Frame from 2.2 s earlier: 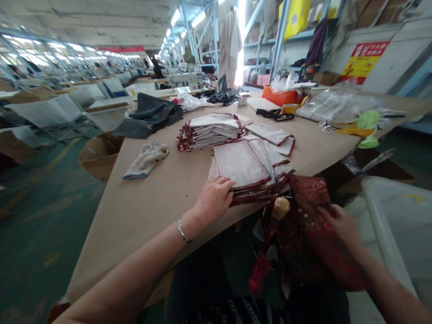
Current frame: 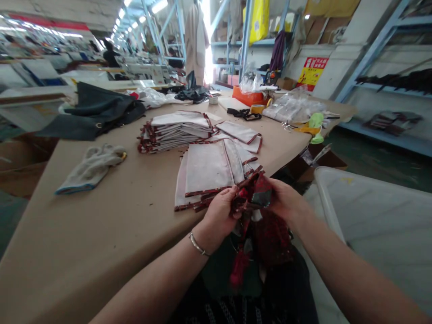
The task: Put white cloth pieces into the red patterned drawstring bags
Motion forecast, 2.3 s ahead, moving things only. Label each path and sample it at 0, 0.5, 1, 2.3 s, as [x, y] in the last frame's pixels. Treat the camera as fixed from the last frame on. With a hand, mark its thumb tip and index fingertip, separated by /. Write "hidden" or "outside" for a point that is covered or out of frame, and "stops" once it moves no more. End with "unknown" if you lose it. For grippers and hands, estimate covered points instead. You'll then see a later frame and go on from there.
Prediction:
red patterned bag with white lining: [251, 192] [251, 217] [248, 196] [268, 233]
left hand: [242, 188]/[239, 195] [236, 217]/[240, 221] [230, 199]/[232, 202] [190, 193]/[195, 194]

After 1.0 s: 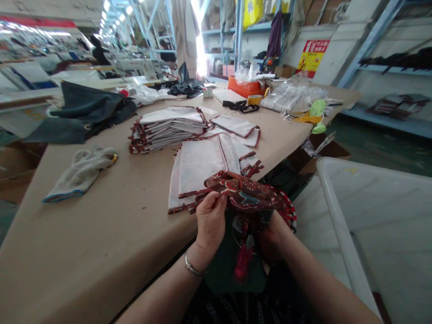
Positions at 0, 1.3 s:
red patterned bag with white lining: [246, 194] [270, 231]
left hand: [227, 200]/[229, 202] [185, 195]/[190, 195]
right hand: [254, 204]/[246, 208] [278, 205]/[281, 197]

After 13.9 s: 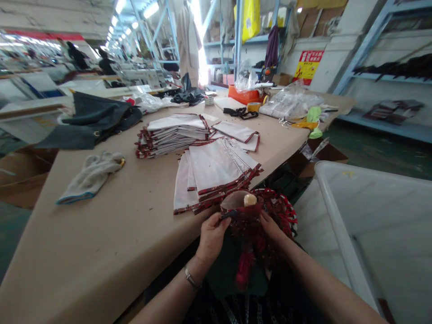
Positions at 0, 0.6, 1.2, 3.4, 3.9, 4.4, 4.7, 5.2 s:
red patterned bag with white lining: [243, 214] [310, 206] [267, 249] hidden hidden hidden hidden hidden
red patterned bag with white lining: [213, 165] [213, 165] [216, 167] [244, 203] [255, 208] [266, 226] [271, 235] [266, 246]
left hand: [232, 219]/[233, 216] [203, 192]/[205, 185] [204, 185]/[210, 187] [236, 209]/[237, 210] [238, 226]/[235, 227] [189, 192]/[197, 183] [193, 189]/[199, 186] [191, 184]/[195, 187]

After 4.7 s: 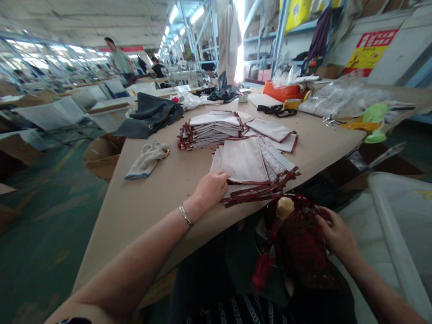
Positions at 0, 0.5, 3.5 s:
red patterned bag with white lining: [302, 245] [303, 255] hidden
red patterned bag with white lining: [243, 160] [241, 161] [384, 165]
left hand: [225, 182]/[230, 180] [227, 177]/[230, 180] [233, 185]/[235, 181]
right hand: [315, 217]/[314, 211] [266, 167]/[258, 166] [403, 154]/[381, 140]

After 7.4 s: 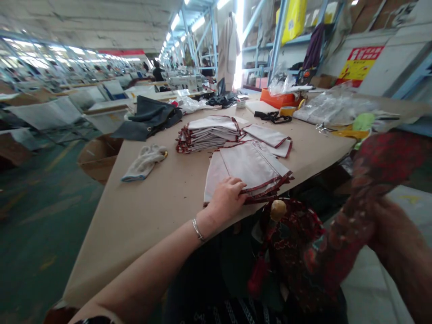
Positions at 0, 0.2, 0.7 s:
red patterned bag with white lining: [358, 212] [303, 249] hidden
left hand: [244, 193]/[247, 189] [243, 192]/[245, 194] [240, 195]/[240, 195]
right hand: [352, 196]/[335, 188] [310, 223]/[311, 223] [257, 186]/[250, 189]

